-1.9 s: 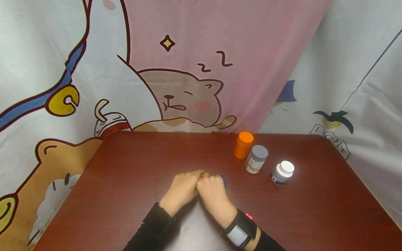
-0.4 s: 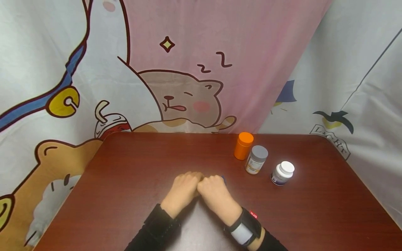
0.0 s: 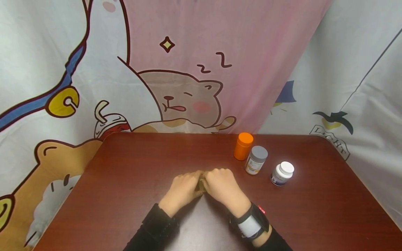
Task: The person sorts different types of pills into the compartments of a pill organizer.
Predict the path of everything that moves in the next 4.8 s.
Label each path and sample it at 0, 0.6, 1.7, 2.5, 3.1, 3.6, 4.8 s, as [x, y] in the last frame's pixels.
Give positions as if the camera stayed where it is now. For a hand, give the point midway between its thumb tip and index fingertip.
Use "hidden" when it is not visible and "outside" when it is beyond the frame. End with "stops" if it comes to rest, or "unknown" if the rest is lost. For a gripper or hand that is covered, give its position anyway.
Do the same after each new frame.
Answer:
yellow, purple and blue pill organizer: [203, 183] [208, 184] stops
right hand: [205, 183] [207, 169] [216, 159] [229, 151] [228, 148] [235, 141] [239, 141]

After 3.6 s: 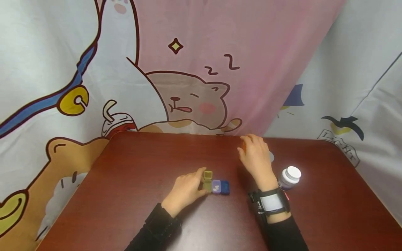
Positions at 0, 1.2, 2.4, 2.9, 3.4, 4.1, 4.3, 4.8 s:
orange pill bottle: [244, 147] [243, 155] [228, 196] [214, 220] [217, 220] stops
orange bottle cap: hidden [246, 143] [236, 181] [216, 211] [219, 213] stops
left hand: [206, 181] [204, 181] [214, 191] [222, 221] [222, 225] stops
right hand: [241, 143] [245, 143] [231, 183] [210, 214] [210, 217] [209, 215] [211, 218] [213, 218]

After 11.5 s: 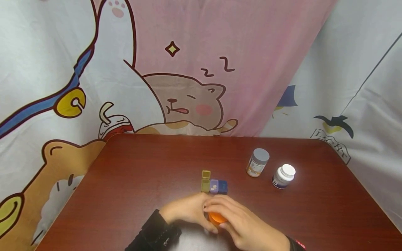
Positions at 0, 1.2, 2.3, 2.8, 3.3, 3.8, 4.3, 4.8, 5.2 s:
orange bottle cap: [219, 216] [219, 211] [220, 210] [224, 210] [233, 213] [257, 215] [264, 221] [270, 225] [268, 224]
left hand: [219, 229] [220, 227] [218, 227] [220, 226] [221, 227] [221, 227] [220, 227] [221, 223] [198, 209]
right hand: [211, 221] [220, 220] [216, 214] [218, 214] [230, 215] [255, 217] [264, 224] [270, 228] [254, 226]

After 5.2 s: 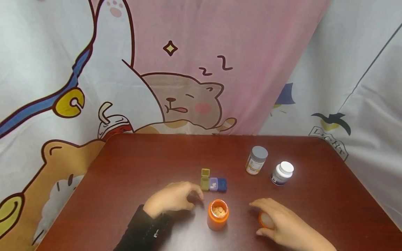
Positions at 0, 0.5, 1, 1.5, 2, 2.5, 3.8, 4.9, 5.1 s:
orange pill bottle: [218, 215] [218, 215] [219, 211] [225, 179] [218, 178] [218, 178] [216, 179] [219, 177] [221, 177]
left hand: [198, 206] [199, 183] [203, 181] stops
right hand: [254, 222] [221, 214] [215, 214] [223, 183] [218, 179] [219, 179] [217, 176] [220, 178] [221, 179]

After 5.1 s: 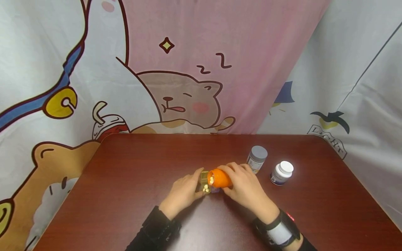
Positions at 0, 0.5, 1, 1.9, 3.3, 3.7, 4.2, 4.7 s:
orange pill bottle: [220, 178] [226, 190] [220, 212] [216, 213] [219, 212] stops
orange bottle cap: [267, 222] [267, 222] [267, 222] hidden [249, 204] [242, 188] [225, 204] [223, 208]
left hand: [203, 183] [203, 183] [204, 182] [196, 192] [220, 219] [220, 222] stops
right hand: [220, 180] [224, 195] [219, 215] [227, 214] [244, 206] [238, 194] [220, 208] [218, 212]

